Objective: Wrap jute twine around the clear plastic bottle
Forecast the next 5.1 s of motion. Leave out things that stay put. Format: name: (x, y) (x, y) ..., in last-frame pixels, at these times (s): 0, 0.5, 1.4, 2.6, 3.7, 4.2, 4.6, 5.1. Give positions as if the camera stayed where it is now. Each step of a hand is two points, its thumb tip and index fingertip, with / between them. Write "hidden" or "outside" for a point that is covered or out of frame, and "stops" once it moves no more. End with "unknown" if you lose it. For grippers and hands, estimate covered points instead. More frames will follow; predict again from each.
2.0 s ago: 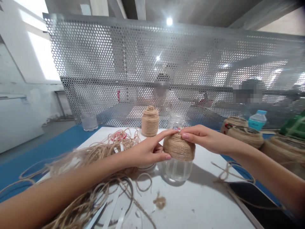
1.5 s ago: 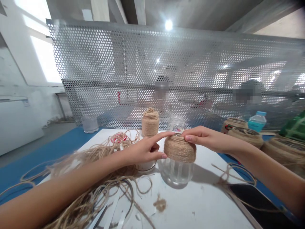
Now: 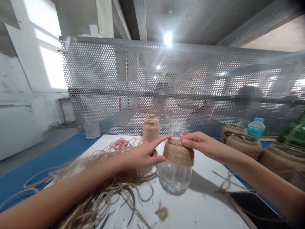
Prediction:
clear bottle partly wrapped in jute twine: (177, 165) (170, 161) (173, 165) (179, 170) (185, 170) (172, 163) (177, 166) (176, 166)
left hand: (164, 160)/(169, 137) (164, 161)/(169, 136) (163, 160)/(166, 136) (168, 168)/(170, 140) (172, 168)/(172, 141) (166, 162)/(170, 138) (174, 168)/(175, 139) (167, 162)/(173, 139)
right hand: (182, 142)/(181, 151) (182, 143)/(177, 151) (182, 146)/(183, 156) (184, 148)/(193, 158) (184, 146)/(190, 157) (181, 142)/(182, 151) (177, 145)/(180, 156) (180, 145)/(181, 155)

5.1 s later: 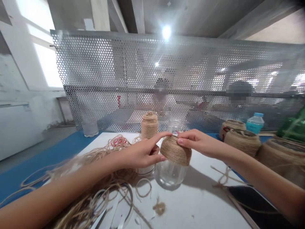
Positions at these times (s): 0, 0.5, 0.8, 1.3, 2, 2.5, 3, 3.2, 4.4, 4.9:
clear bottle partly wrapped in jute twine: (173, 162) (174, 162) (174, 163) (179, 165) (178, 165) (173, 162) (176, 165) (177, 165) (181, 167) (181, 167)
left hand: (164, 158)/(171, 135) (161, 157)/(170, 135) (165, 160)/(170, 135) (172, 168)/(173, 138) (166, 162)/(171, 135) (171, 164)/(170, 135) (169, 166)/(170, 135) (163, 160)/(167, 136) (165, 164)/(169, 137) (165, 164)/(168, 138)
right hand: (177, 141)/(179, 151) (180, 143)/(180, 152) (182, 144)/(190, 153) (176, 142)/(181, 155) (183, 142)/(184, 154) (178, 136)/(179, 149) (179, 143)/(184, 153) (181, 143)/(188, 153) (180, 146)/(187, 156) (182, 146)/(188, 156)

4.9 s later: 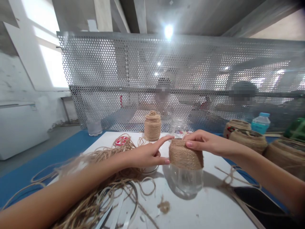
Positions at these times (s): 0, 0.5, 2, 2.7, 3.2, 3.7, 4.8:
clear bottle partly wrapped in jute twine: (186, 167) (174, 166) (183, 166) (188, 169) (190, 172) (193, 173) (182, 170)
left hand: (169, 164)/(172, 137) (164, 161)/(169, 136) (170, 162)/(172, 137) (176, 169)/(176, 140) (173, 170)/(174, 139) (180, 176)/(178, 142) (178, 174)/(178, 141)
right hand: (187, 146)/(193, 155) (186, 145)/(179, 154) (187, 143)/(188, 152) (186, 144)/(195, 153) (189, 148)/(199, 157) (184, 148)/(194, 159) (181, 142)/(186, 153)

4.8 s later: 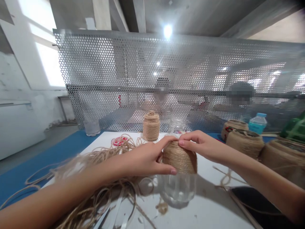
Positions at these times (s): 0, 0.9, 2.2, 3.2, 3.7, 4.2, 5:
left hand: (176, 175)/(176, 141) (174, 174)/(175, 142) (175, 177)/(175, 143) (173, 170)/(175, 137) (166, 168)/(172, 136) (168, 167)/(175, 138) (175, 175)/(173, 138)
right hand: (179, 142)/(184, 154) (184, 147)/(190, 155) (186, 143)/(185, 155) (181, 143)/(183, 153) (184, 143)/(185, 152) (190, 148)/(194, 155) (186, 150)/(193, 158)

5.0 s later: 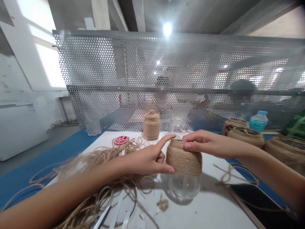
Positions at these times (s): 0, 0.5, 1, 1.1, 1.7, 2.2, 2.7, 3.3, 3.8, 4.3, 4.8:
clear bottle partly wrapped in jute twine: (183, 169) (185, 165) (175, 161) (176, 162) (178, 161) (182, 165) (181, 162) (178, 165) (179, 163) (180, 163) (173, 159)
left hand: (174, 173)/(173, 136) (173, 169)/(173, 135) (171, 165)/(172, 135) (174, 166)/(173, 134) (166, 160)/(168, 134) (175, 169)/(172, 136) (170, 163)/(169, 133) (174, 172)/(173, 137) (169, 164)/(171, 134) (168, 165)/(169, 135) (166, 162)/(169, 131)
right hand: (186, 147)/(192, 156) (188, 143)/(190, 152) (182, 142)/(183, 150) (180, 140)/(183, 151) (184, 140)/(184, 150) (179, 142)/(182, 152) (183, 140)/(187, 151) (179, 143)/(181, 151) (180, 140)/(181, 149) (181, 142)/(182, 150) (182, 139)/(177, 145)

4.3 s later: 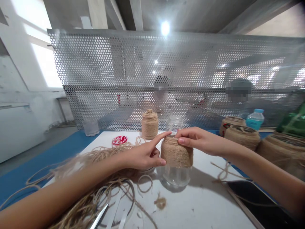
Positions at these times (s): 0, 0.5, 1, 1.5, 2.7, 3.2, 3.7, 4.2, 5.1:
clear bottle partly wrapped in jute twine: (177, 162) (170, 158) (174, 160) (174, 160) (176, 156) (175, 156) (175, 156) stops
left hand: (165, 163)/(167, 134) (164, 161)/(167, 130) (170, 165)/(173, 134) (164, 158)/(170, 134) (168, 151)/(169, 146) (168, 150)/(166, 147) (168, 151)/(166, 146) (168, 151)/(164, 153) (169, 154)/(166, 155)
right hand: (178, 140)/(179, 149) (179, 138)/(174, 144) (174, 139)/(179, 151) (178, 138)/(182, 149) (179, 152)/(182, 146) (179, 155)/(184, 145) (187, 160)/(183, 146) (189, 159)/(176, 134) (190, 163)/(177, 138)

